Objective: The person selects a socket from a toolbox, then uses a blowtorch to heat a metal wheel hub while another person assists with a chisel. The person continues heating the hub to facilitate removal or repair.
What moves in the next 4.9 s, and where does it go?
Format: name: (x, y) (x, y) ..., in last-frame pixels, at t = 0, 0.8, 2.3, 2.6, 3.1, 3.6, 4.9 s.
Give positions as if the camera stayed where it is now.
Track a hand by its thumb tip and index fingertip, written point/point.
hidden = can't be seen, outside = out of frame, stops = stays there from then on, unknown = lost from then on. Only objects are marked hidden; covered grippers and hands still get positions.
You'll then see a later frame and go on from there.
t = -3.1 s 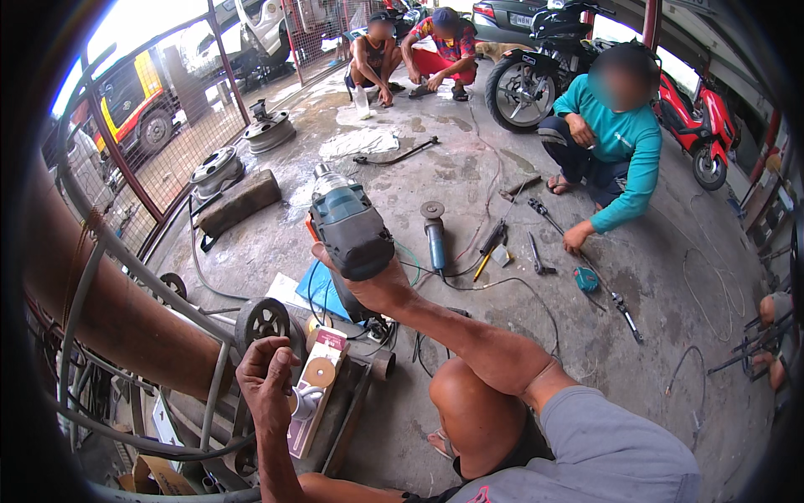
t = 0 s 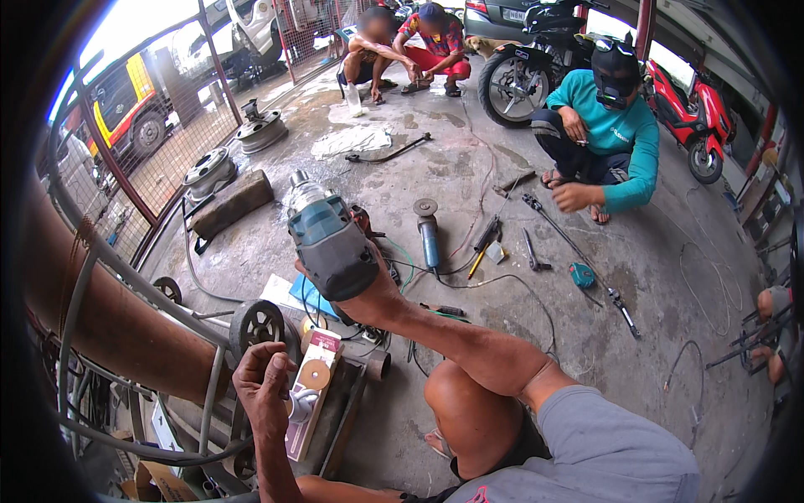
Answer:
teal and black cordless impact wrench: (327, 239) (316, 253) (319, 327) (313, 336) (326, 304) (341, 174) (349, 280)
right hand: (306, 276)/(304, 246) (298, 289)/(296, 262) (328, 356)/(312, 321) (325, 356)/(314, 323) (345, 319)/(345, 294) (363, 193)/(372, 166) (375, 286)/(368, 263)

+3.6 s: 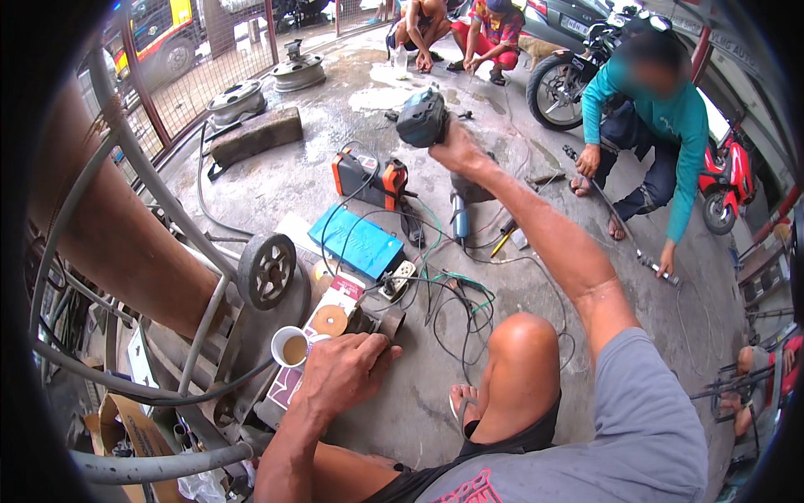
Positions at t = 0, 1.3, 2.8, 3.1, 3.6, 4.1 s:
teal and black cordless impact wrench: (422, 118) (384, 229) (374, 259) stops
right hand: (429, 145)/(441, 122) (405, 243)/(402, 219) (392, 265)/(388, 247) (396, 259)/(391, 241) (367, 142)/(396, 88) (476, 387)/(455, 347)

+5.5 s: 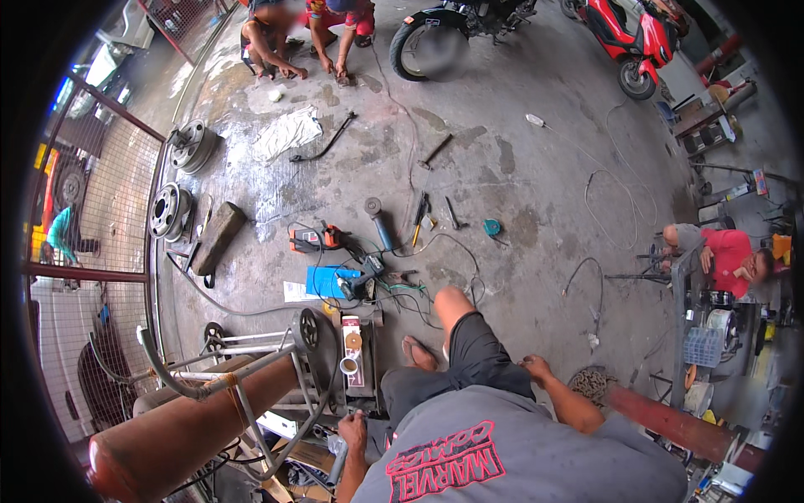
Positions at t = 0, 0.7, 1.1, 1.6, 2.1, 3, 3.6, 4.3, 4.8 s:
left hand: (358, 412)/(356, 422) (363, 290)/(357, 301) (362, 262)/(358, 274) (316, 171)/(313, 185) (295, 114)/(296, 126) (350, 92)/(343, 104) stops
right hand: (516, 364)/(520, 359) (532, 263)/(536, 259) (531, 186)/(537, 182) (460, 125)/(467, 120) (380, 49)/(383, 44) (377, 68)/(374, 70) stops

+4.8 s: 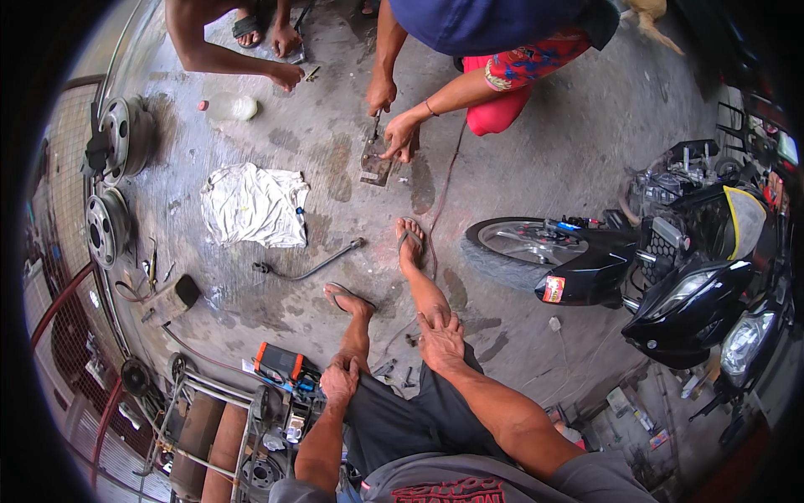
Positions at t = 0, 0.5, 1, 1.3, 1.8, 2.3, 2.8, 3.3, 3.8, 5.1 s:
left hand: (356, 359)/(346, 362) (353, 360)/(344, 363) (360, 362)/(350, 363) (342, 385)/(339, 389) (365, 439)/(355, 432) (335, 441)/(329, 438) (278, 435)/(285, 432) (208, 454)/(221, 451) outside outside
right hand: (423, 340)/(422, 313) (423, 340)/(422, 313) (426, 336)/(423, 305) (432, 330)/(437, 294) (451, 319)/(463, 282) (354, 338)/(355, 304) (229, 315)/(230, 291) (126, 378)/(123, 363) outside (181, 502)/outside

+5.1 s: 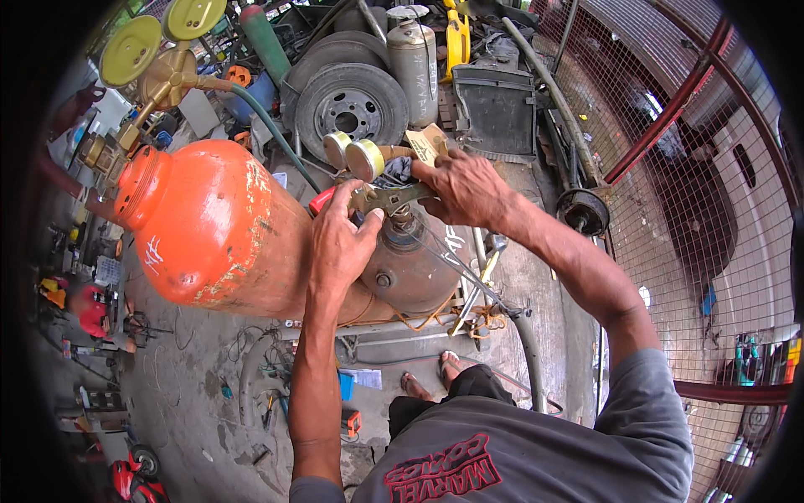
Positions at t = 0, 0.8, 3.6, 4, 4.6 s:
left hand: (384, 212)/(367, 183) (385, 206)/(372, 204) unknown
right hand: (432, 200)/(433, 175) (436, 206)/(437, 193) (455, 480)/(456, 478) (477, 475)/(481, 472) (481, 453)/(473, 451)

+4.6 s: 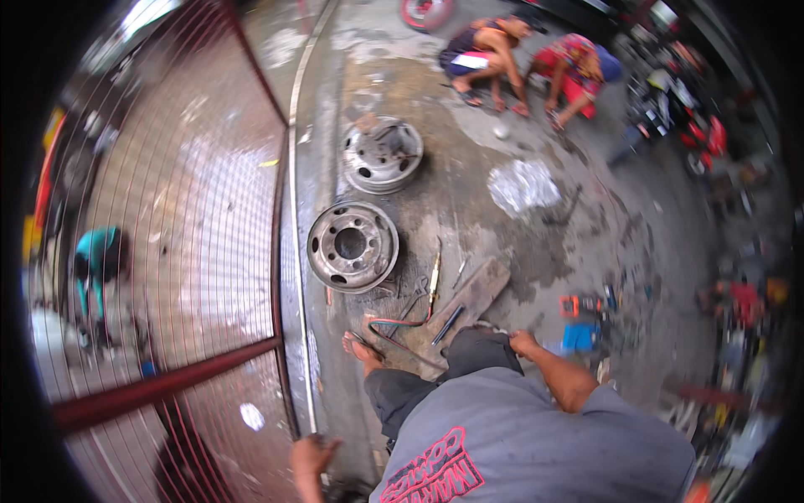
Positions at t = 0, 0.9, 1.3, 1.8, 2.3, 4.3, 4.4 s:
brass blowtorch with hose: (435, 274) (435, 274) (435, 274) (435, 274) (437, 280) (430, 305) (430, 306)
left hand: (338, 443)/(319, 444) (304, 415)/(308, 414) (352, 400)/(349, 397) (403, 320)/(399, 316) (398, 309)/(399, 302) (392, 315)/(390, 311) (393, 315)/(391, 311)
right hand: (505, 342)/(507, 338) (399, 434)/(397, 428) (403, 417)/(401, 414) (417, 308)/(426, 310) (429, 306)/(444, 300) (404, 323)/(410, 319) (404, 324)/(410, 320)

